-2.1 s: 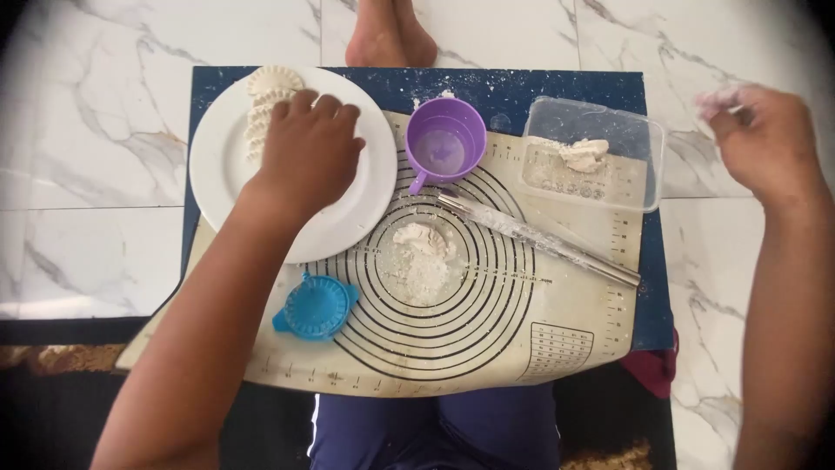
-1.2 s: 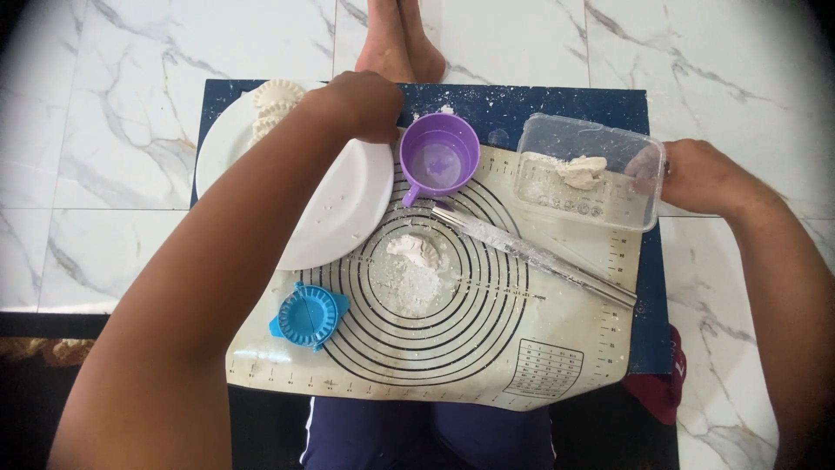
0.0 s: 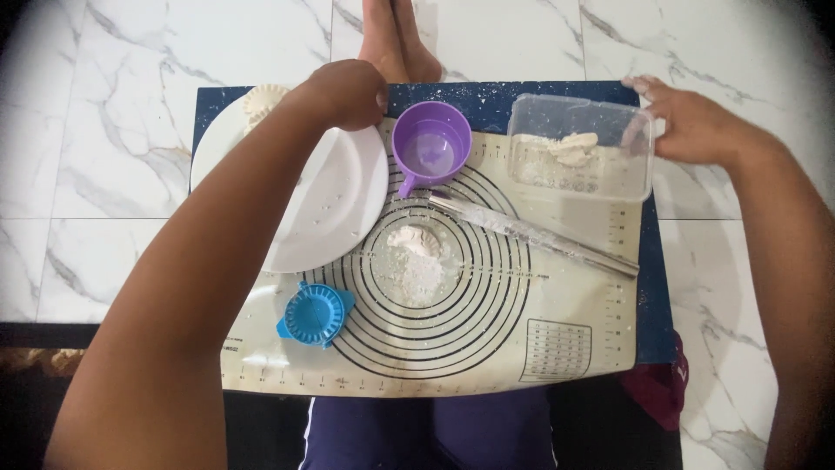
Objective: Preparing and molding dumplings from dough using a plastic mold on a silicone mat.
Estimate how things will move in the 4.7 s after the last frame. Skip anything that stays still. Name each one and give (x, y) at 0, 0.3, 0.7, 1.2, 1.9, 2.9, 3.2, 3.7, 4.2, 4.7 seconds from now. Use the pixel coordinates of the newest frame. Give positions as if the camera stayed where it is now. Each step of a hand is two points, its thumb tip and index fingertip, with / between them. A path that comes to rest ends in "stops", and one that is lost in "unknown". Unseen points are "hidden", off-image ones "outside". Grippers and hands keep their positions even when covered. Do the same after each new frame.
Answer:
beige silicone baking mat: (416, 261) (428, 249) (435, 243) (432, 249) (428, 240) (420, 251) stops
small piece of white dough: (415, 240) (415, 240) (415, 240) (415, 240) (409, 214) (416, 227) (397, 198) (461, 268) hidden hidden
clear plastic container with dough: (581, 148) (581, 122) (589, 105) (579, 111) stops
left hand: (364, 112)/(376, 112) (364, 101)/(372, 106) (363, 97)/(363, 101) (301, 119)/(288, 89) (216, 268)/(204, 264) (249, 165)/(210, 153) (284, 132)/(265, 119) (286, 141)/(270, 133) (297, 143)/(283, 135) (307, 145)/(299, 142)
right hand: (651, 151)/(630, 146) (657, 119)/(631, 121) (642, 110)/(636, 98) (769, 62)/(779, 42) (417, 221)/(404, 201) (426, 233)/(425, 215) (405, 207)/(402, 188) (454, 256)/(465, 213) (430, 264)/(433, 237) (438, 246)/(446, 246)

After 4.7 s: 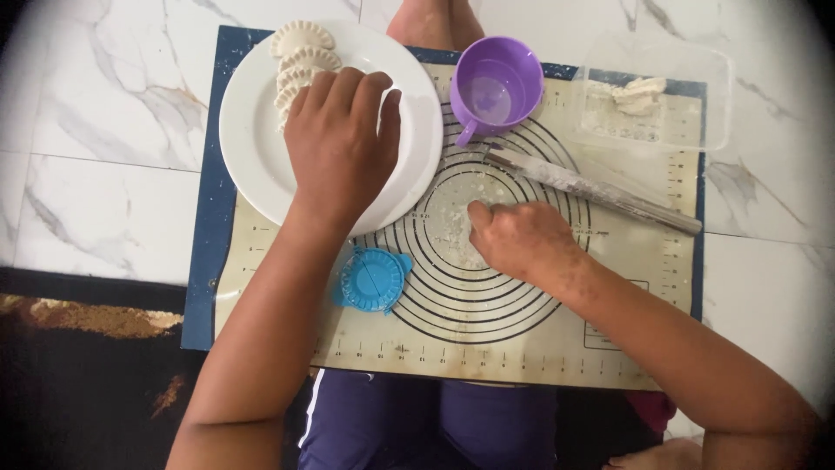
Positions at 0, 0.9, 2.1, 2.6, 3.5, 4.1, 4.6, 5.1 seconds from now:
small piece of white dough: hidden (517, 218) (515, 212) (530, 214) (530, 212) (534, 210) (528, 210) (512, 195)
left hand: (389, 88)/(385, 83) (380, 93)/(378, 90) (379, 90)/(373, 94) (376, 88)/(371, 92) (373, 94)/(371, 98) stops
right hand: (484, 221)/(493, 221) (525, 158)/(510, 205) (515, 174)/(519, 215) (536, 155)/(541, 205) (539, 158)/(536, 213) (556, 152)/(548, 215) (535, 158)/(538, 202) (519, 179)/(504, 169)

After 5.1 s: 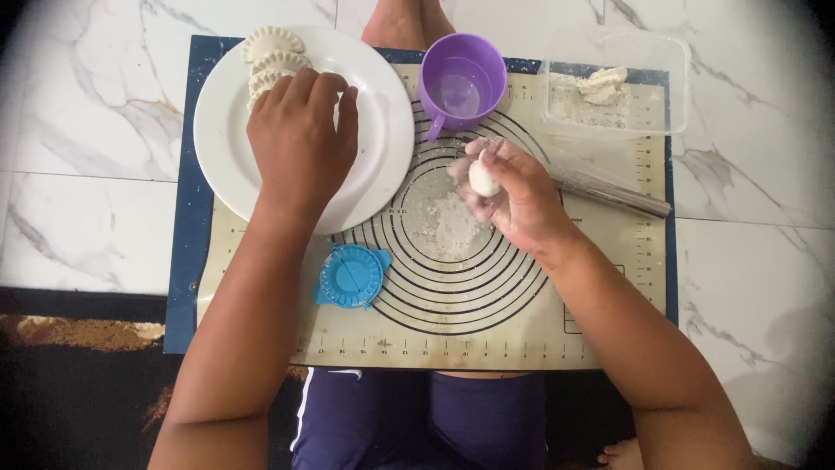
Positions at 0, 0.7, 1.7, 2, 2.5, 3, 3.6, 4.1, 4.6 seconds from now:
small piece of white dough: (484, 178) (486, 173) (501, 180) (494, 202) (472, 264) (491, 193) (530, 165) (474, 60) (470, 55)
right hand: (487, 159)/(474, 151) (493, 158)/(476, 145) (503, 179)/(478, 178) (496, 207)/(494, 197) (471, 272)/(466, 264) (505, 165)/(480, 185) (529, 150)/(515, 146) (474, 72)/(457, 57) (473, 59)/(467, 44)

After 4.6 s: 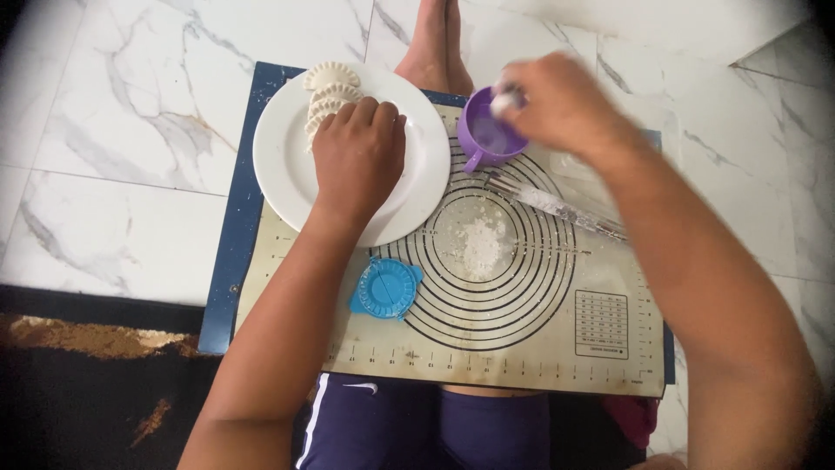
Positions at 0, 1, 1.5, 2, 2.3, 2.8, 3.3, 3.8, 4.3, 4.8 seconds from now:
small piece of white dough: (505, 103) (521, 200) (519, 232) (528, 236) (506, 225) (516, 222) (527, 221) (529, 215) (528, 226) (540, 226)
right hand: (508, 106)/(503, 94) (546, 148)/(501, 173) (528, 201)/(519, 230) (554, 185)/(530, 243) (503, 207)/(493, 210) (519, 201)/(510, 207) (542, 193)/(526, 214) (544, 193)/(532, 202) (541, 196)/(531, 224) (551, 185)/(541, 228)

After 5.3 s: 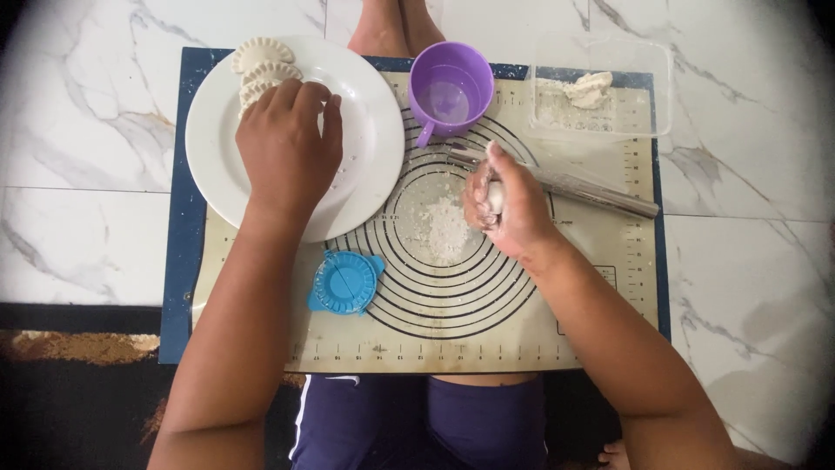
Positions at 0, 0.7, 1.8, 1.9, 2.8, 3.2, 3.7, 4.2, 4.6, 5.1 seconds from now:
small piece of white dough: (496, 197) (471, 189) (452, 186) (435, 200) (504, 194) (481, 200) (484, 188) (485, 183) (503, 184) (507, 181)
right hand: (494, 148)/(491, 195) (461, 213)/(455, 175) (449, 199)/(449, 173) (432, 208)/(427, 187) (515, 137)/(514, 192) (473, 173)/(477, 197) (485, 166)/(476, 174) (486, 161)/(478, 164) (511, 143)/(502, 178) (517, 144)/(511, 169)

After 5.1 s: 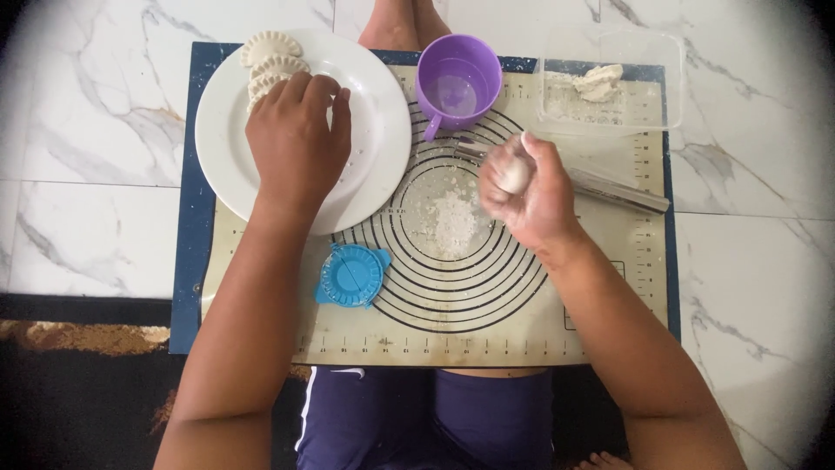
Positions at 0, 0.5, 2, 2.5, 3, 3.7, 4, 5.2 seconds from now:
small piece of white dough: (514, 175) (515, 177) (467, 176) (469, 176) (479, 171) (467, 175) stops
left hand: (338, 90)/(331, 98) (339, 94)/(334, 100) (454, 197)/(462, 152) (421, 151)/(423, 123) (416, 144)/(418, 124) (414, 140)/(414, 127) stops
right hand: (524, 137)/(518, 163) (529, 133)/(515, 168) (468, 188)/(469, 165) (468, 181)/(463, 157) (486, 168)/(475, 154) (476, 169)/(469, 147) (473, 177)/(468, 155) (469, 174)/(464, 153)

